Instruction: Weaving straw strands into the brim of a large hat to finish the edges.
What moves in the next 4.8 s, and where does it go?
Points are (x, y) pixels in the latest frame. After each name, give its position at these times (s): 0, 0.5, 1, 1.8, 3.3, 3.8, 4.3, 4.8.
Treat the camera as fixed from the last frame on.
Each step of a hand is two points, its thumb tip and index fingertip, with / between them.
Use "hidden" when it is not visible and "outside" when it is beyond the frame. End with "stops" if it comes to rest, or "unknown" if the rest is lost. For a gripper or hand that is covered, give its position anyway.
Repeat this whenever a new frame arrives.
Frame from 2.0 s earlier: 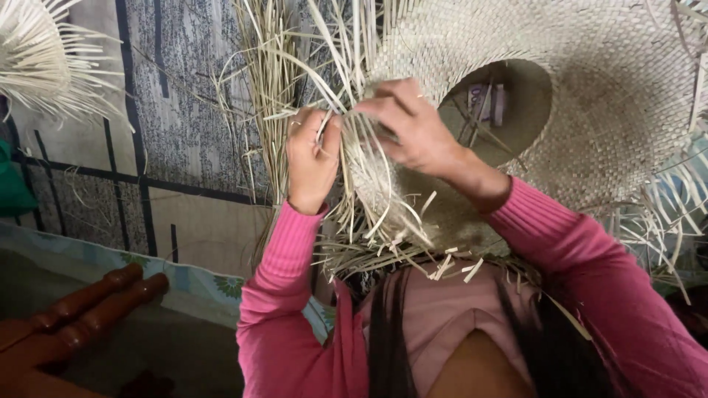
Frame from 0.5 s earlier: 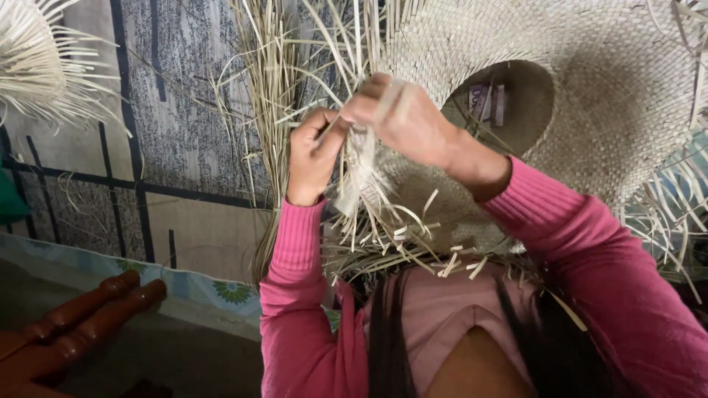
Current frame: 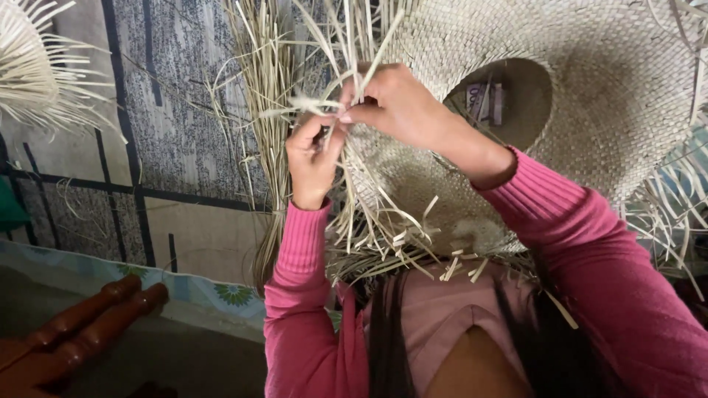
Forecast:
left hand: (343, 124)/(346, 121) (344, 124)/(349, 122) (355, 126)/(351, 129) (350, 119)/(354, 128) (355, 116)/(357, 119) (360, 114)/(362, 108) (359, 116)/(360, 120) (362, 111)/(354, 109)
right hand: (344, 114)/(344, 114) (353, 126)/(347, 122) (352, 94)/(345, 95) (362, 142)/(359, 148) (376, 138)/(365, 142) (346, 79)/(351, 79) (384, 148)/(381, 151) (385, 123)/(375, 110)

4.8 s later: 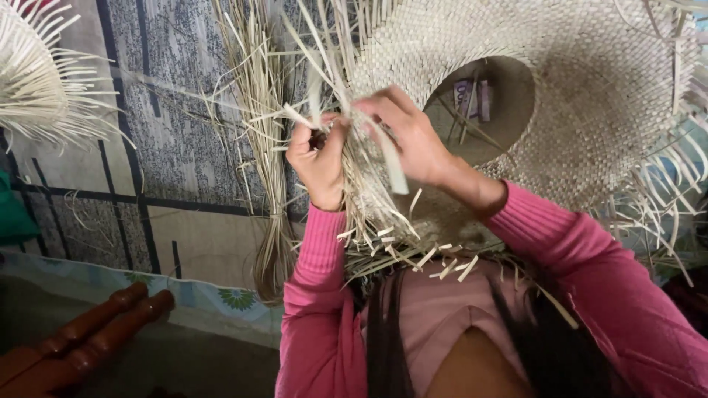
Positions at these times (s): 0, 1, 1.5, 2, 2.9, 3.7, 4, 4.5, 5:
left hand: (344, 117)/(336, 116) (319, 142)/(315, 133) (311, 128)/(318, 145) (322, 129)/(325, 135) (325, 129)/(326, 143) (324, 122)/(326, 128) (330, 125)/(330, 135) (330, 119)/(332, 112) (345, 120)/(344, 125)
right hand: (369, 128)/(356, 115) (295, 203)/(270, 212) (345, 222)/(341, 235) (346, 134)/(331, 122) (339, 123)/(336, 130) (326, 114)/(324, 113) (334, 112)/(328, 120) (331, 108)/(333, 108) (334, 103)/(337, 106)

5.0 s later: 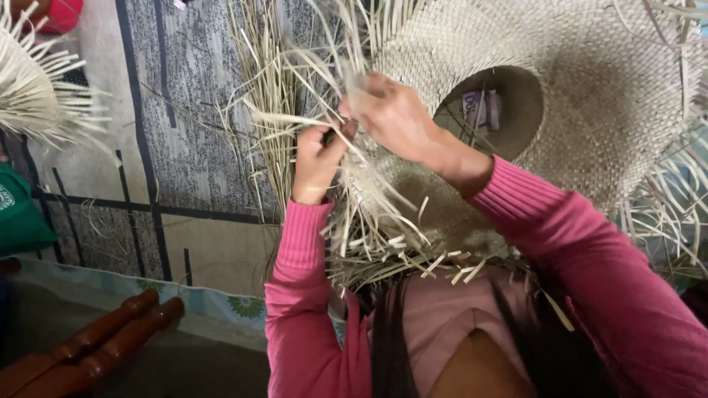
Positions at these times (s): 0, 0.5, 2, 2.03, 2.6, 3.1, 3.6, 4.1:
large woven straw hat: (501, 122) (503, 120) (508, 113) (509, 113) (511, 110) (515, 117) (507, 121) (509, 130)
left hand: (359, 128)/(358, 133) (351, 123)/(356, 132) (355, 122)/(359, 111) (357, 122)/(359, 112) (362, 117)/(367, 123) (363, 120)/(351, 108) (364, 123)/(356, 122) (357, 122)/(350, 114)
right hand: (349, 112)/(351, 115) (361, 133)/(365, 133) (362, 107)/(356, 105) (363, 107)/(357, 105) (393, 160)/(384, 153) (385, 96)/(340, 83) (387, 32)/(385, 44) (367, 124)/(364, 124)

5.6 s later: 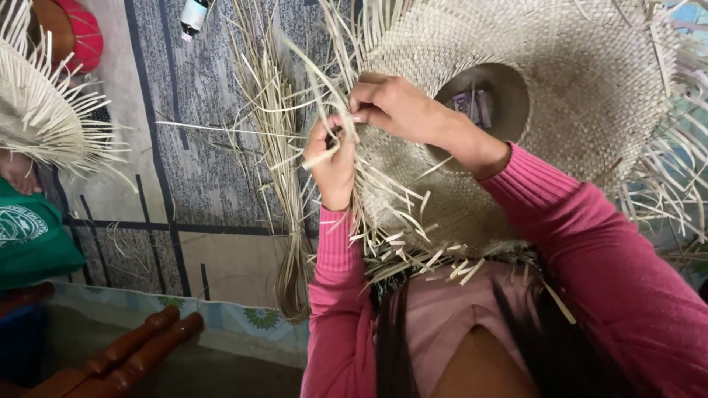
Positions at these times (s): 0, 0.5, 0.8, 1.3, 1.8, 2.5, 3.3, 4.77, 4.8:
large woven straw hat: (493, 119) (497, 117) (492, 114) (489, 106) (485, 105) (476, 111) (478, 109) (462, 114) (463, 114)
left hand: (352, 123)/(349, 124) (351, 115)/(348, 115) (349, 119)/(332, 115) (333, 132)/(307, 108) (326, 136)/(301, 95) (313, 169)/(314, 152) (322, 136)/(331, 139) stops
right hand: (361, 112)/(357, 119) (326, 203)/(326, 195) (317, 205)/(289, 208) (335, 202)/(324, 160) (365, 234)/(343, 233) (353, 147)/(321, 152) (380, 211)/(339, 214) (343, 156)/(338, 149) (341, 151)/(337, 146)

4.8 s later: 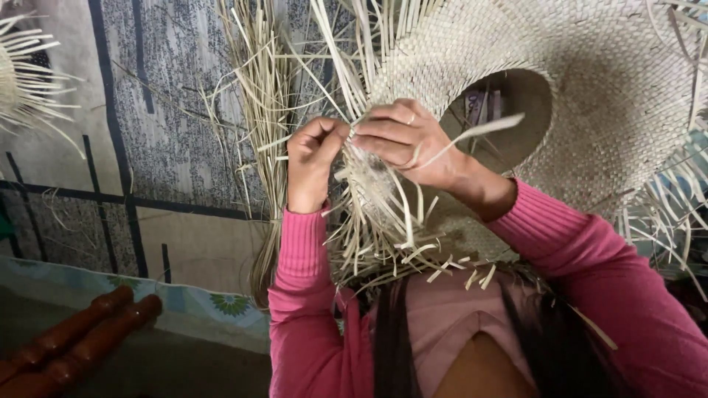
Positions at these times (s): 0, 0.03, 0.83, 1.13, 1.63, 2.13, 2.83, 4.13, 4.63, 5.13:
left hand: (344, 127)/(350, 132) (345, 127)/(351, 133) (358, 124)/(360, 128) (351, 122)/(357, 134) (363, 123)/(361, 129) (359, 116)/(361, 108) (362, 123)/(361, 129) (375, 106)/(378, 116) (361, 105)/(366, 107) (354, 108)/(364, 88)
right hand: (365, 153)/(357, 143) (363, 147)/(357, 140) (345, 106)/(366, 110) (359, 152)/(358, 141) (357, 95)/(357, 92) (357, 102)/(369, 103) (370, 86)/(367, 100) (368, 102)/(372, 95) (382, 134)/(363, 110) (360, 182)/(364, 177)

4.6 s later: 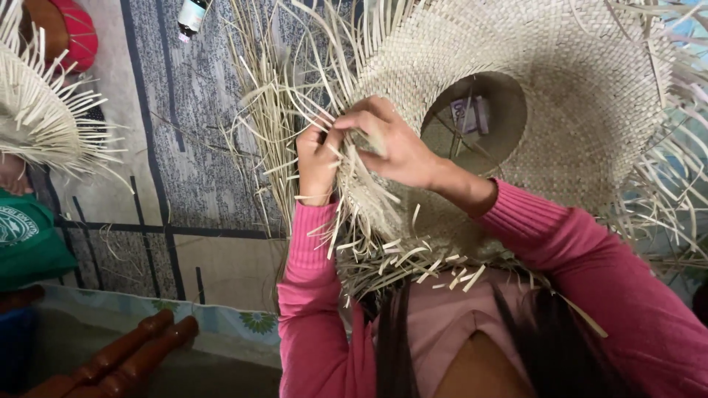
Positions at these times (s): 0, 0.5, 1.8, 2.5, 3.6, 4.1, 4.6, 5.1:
large woven straw hat: (489, 126) (489, 126) (483, 123) (479, 125) (476, 133) stops
single straw strand: hidden hidden hidden (261, 166) (270, 189) (352, 146) (326, 143) (299, 136)
left hand: (342, 124)/(347, 124) (331, 126)/(341, 109) (335, 146)/(338, 152) (262, 170)/(261, 168) (243, 208)/(244, 212) (301, 160)/(309, 157) (204, 191)/(209, 189) (106, 214)/(65, 231)
right hand: (361, 147)/(338, 127) (343, 189)/(344, 184) (371, 257)/(340, 237) (425, 302)/(372, 281) (428, 187)/(405, 200) (397, 130)/(397, 132) (447, 93)/(451, 88) (434, 97)/(430, 95)

